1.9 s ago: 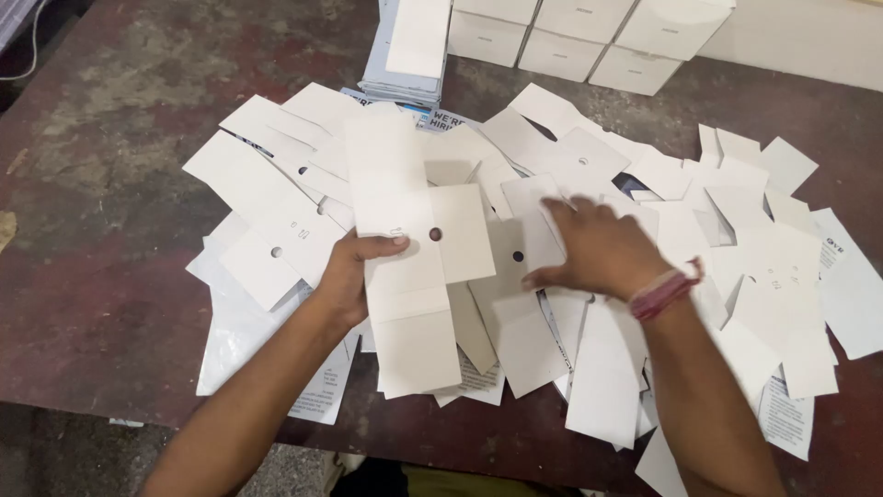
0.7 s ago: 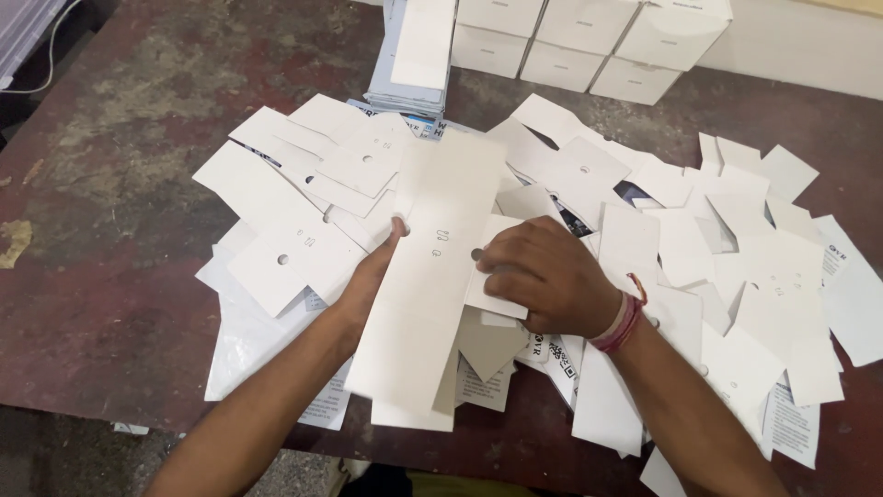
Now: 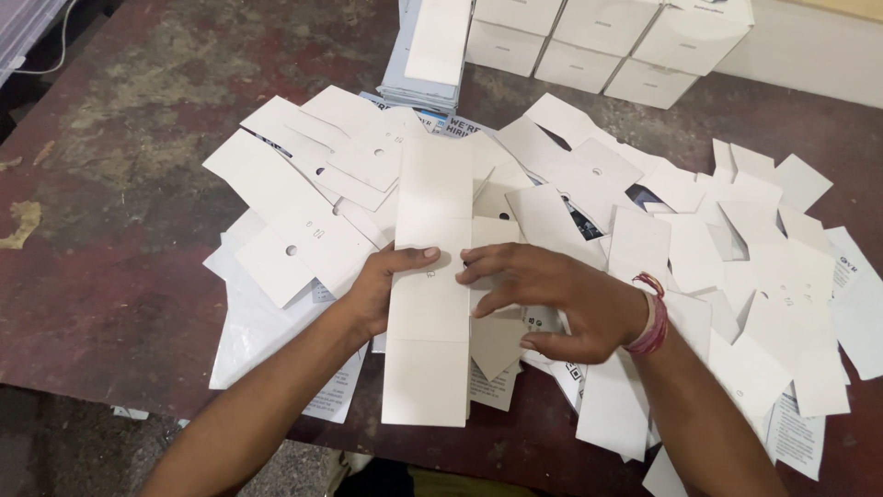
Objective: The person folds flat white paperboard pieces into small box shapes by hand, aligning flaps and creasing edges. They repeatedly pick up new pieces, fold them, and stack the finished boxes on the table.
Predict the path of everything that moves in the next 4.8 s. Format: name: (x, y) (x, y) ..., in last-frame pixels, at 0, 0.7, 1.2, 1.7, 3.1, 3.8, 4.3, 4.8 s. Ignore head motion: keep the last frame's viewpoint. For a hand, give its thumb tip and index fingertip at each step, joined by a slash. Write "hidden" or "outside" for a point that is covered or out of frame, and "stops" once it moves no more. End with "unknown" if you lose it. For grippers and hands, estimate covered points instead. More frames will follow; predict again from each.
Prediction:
stack of white paperboard box blanks: (430, 280) (441, 280) (429, 260) (427, 255) (456, 279) (437, 280) (456, 286) (457, 286)
white paperboard box blank: (432, 276) (441, 279) (429, 260) (427, 255) hidden hidden hidden hidden
white paperboard box blank: (586, 318) (586, 318) (586, 318) (594, 310) (508, 274) (480, 278) (457, 284) (457, 284)
left hand: (432, 252)/(457, 251) (445, 267)/(456, 242) (427, 260)/(438, 232) (422, 245)/(423, 218) (469, 282)/(487, 265) (451, 259)/(462, 240) (461, 280)/(468, 251) (458, 282)/(468, 253)
right hand: (517, 340)/(484, 317) (489, 327)/(469, 235) (518, 268)/(524, 183) (536, 272)/(560, 198) (462, 339)/(457, 333) (528, 330)/(503, 251) (503, 341)/(481, 258) (512, 329)/(481, 256)

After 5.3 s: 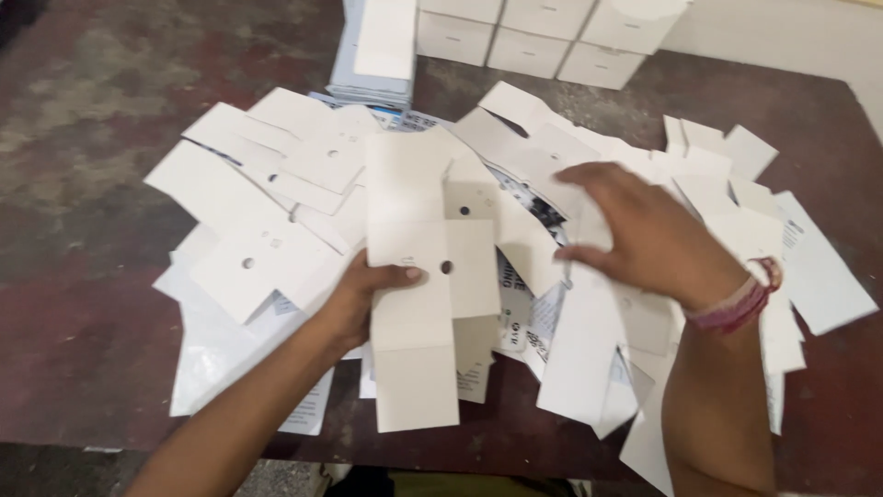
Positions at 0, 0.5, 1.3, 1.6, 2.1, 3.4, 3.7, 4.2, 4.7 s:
stack of white paperboard box blanks: (417, 276) (418, 280) (418, 279) (402, 289) (402, 285) (408, 279) (411, 278) stops
white paperboard box blank: (597, 297) (611, 291) (612, 231) (397, 255) (391, 281) (391, 282) (403, 280) stops
white paperboard box blank: (541, 160) (541, 160) (541, 160) (541, 160) (541, 160) (541, 160) (541, 160) (547, 156) (613, 134)
left hand: (416, 275)/(427, 247) (421, 282)/(427, 254) (402, 248)/(428, 247) (389, 238)/(425, 237) (367, 229)/(427, 236) (408, 275)/(429, 248) stops
right hand: (547, 259)/(552, 177) (570, 250)/(618, 190) (625, 213)/(624, 188) (462, 303)/(429, 292) (443, 364)/(397, 350) (456, 342)/(437, 243) (529, 201)/(549, 147) (561, 183)/(562, 168) (694, 150)/(691, 149)

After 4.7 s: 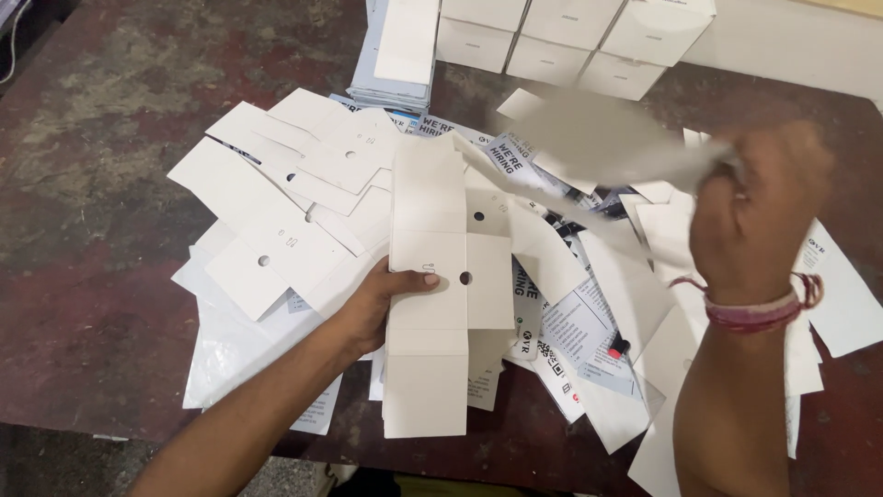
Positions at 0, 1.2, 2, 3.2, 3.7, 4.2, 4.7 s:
stack of white paperboard box blanks: (433, 283) (409, 284) (428, 288) (436, 284) (438, 283) (445, 289) (444, 300)
white paperboard box blank: (635, 149) (455, 274) (427, 286) (441, 285) (442, 284) (448, 290) hidden
white paperboard box blank: hidden (543, 217) (543, 217) (556, 240) (623, 191) (541, 274) (474, 290)
left hand: (431, 281)/(443, 256) (426, 272)/(440, 243) (410, 261)/(445, 248) (437, 280)/(444, 257) (439, 277)/(445, 259) (439, 274)/(455, 253) (450, 297)/(459, 272)
right hand: (714, 167)/(711, 166) (499, 329)/(484, 229) (483, 341)/(442, 254) (536, 264)/(538, 212) (658, 174)/(640, 171) (512, 280)/(525, 295) (453, 268)/(449, 243)

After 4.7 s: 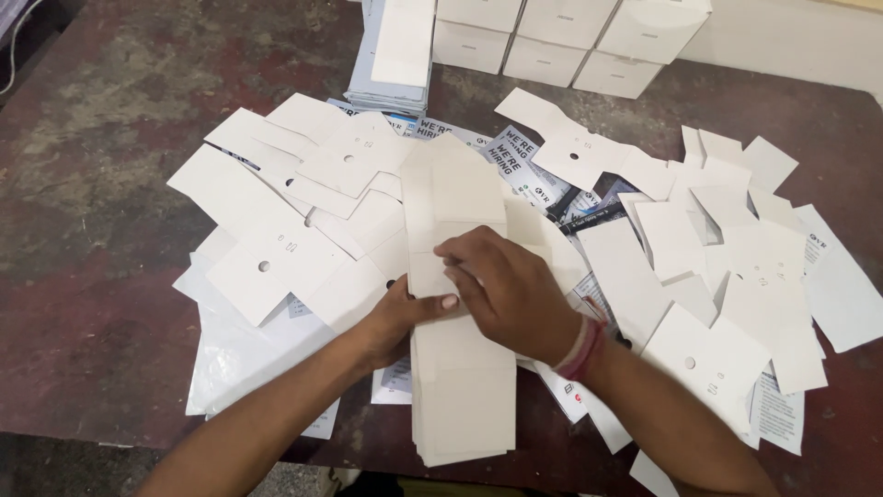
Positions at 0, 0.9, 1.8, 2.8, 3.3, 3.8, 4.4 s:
stack of white paperboard box blanks: (444, 304) (458, 287) (480, 290) (483, 291) (492, 295) (491, 297) (468, 306)
white paperboard box blank: (472, 293) (475, 285) (486, 291) (502, 291) (518, 296) (506, 296) hidden
white paperboard box blank: (708, 376) (708, 376) (708, 376) (708, 376) (729, 394) (738, 335) (504, 305)
left hand: (450, 300)/(460, 276) (463, 263)/(478, 250) (476, 298)/(494, 268) (478, 296)/(495, 289) (487, 300)/(501, 287) (484, 277)/(498, 278) (461, 256)/(489, 273)
right hand: (452, 271)/(447, 246) (523, 326)/(489, 240) (527, 337)/(505, 255) (719, 373)/(755, 306) (633, 387)/(731, 366) (771, 355)/(793, 304) (558, 305)/(583, 308)

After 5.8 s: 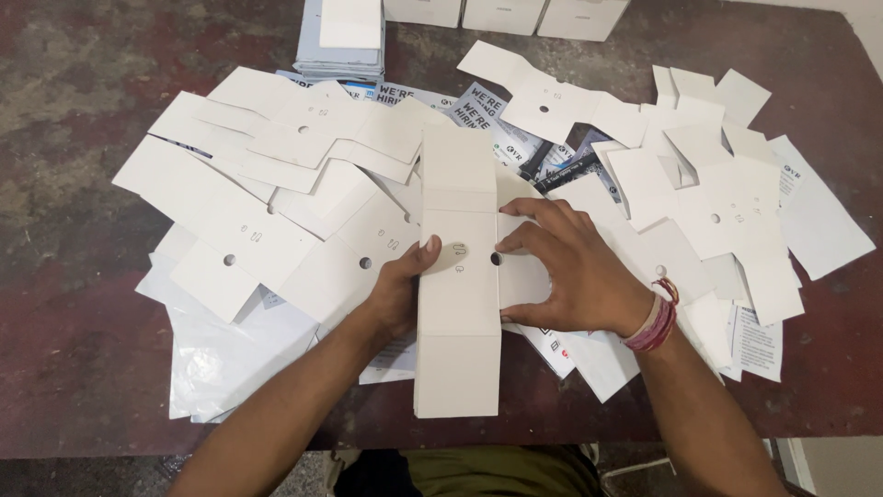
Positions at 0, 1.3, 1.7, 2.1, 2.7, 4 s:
stack of white paperboard box blanks: (458, 269) (466, 269) (454, 271) (438, 269) (452, 271) (457, 271)
white paperboard box blank: (643, 283) (721, 255) (505, 280) (466, 269) (457, 271) (453, 271)
left hand: (434, 236)/(472, 244) (453, 249)/(473, 242) (443, 246)/(472, 241) (430, 233)/(471, 242) (432, 235)/(474, 244) (450, 266)/(473, 247)
right hand: (506, 319)/(505, 250) (741, 253)/(713, 252) (477, 269)/(494, 276) (512, 266)/(513, 209) (507, 324)/(483, 231) (524, 145)/(541, 90)

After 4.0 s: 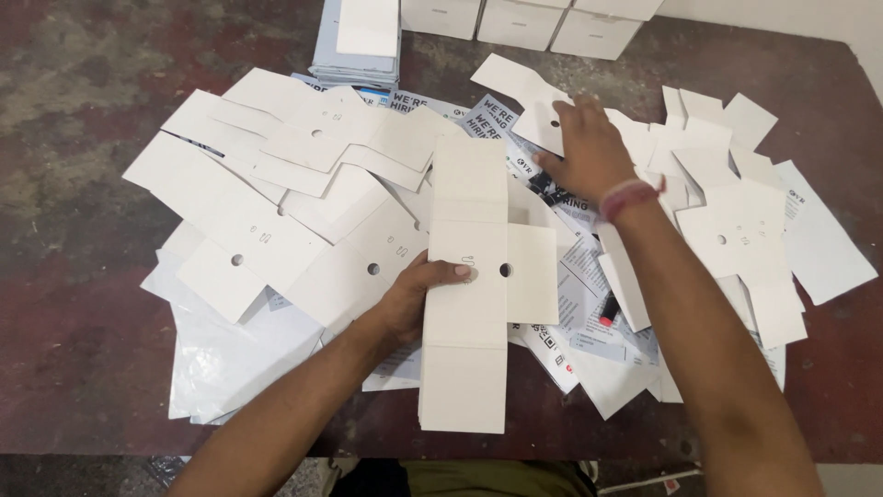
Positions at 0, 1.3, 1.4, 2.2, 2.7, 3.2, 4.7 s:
stack of white paperboard box blanks: (470, 279) (465, 282) (465, 282) (473, 282) (475, 285) (486, 292) (522, 293)
white paperboard box blank: (563, 113) (473, 279) (473, 279) (477, 279) (476, 285) (485, 292) (523, 293)
left hand: (464, 274)/(486, 255) (441, 231)/(483, 244) (445, 233)/(484, 249) (453, 241)/(491, 252) (458, 254)/(494, 272) (469, 279)/(498, 281) (490, 299)/(507, 246)
right hand: (539, 157)/(557, 103) (576, 284)/(554, 292) (583, 283)/(545, 288) (525, 337)/(497, 259) (520, 337)/(494, 265) (525, 344)/(489, 235) (607, 337)/(580, 245)

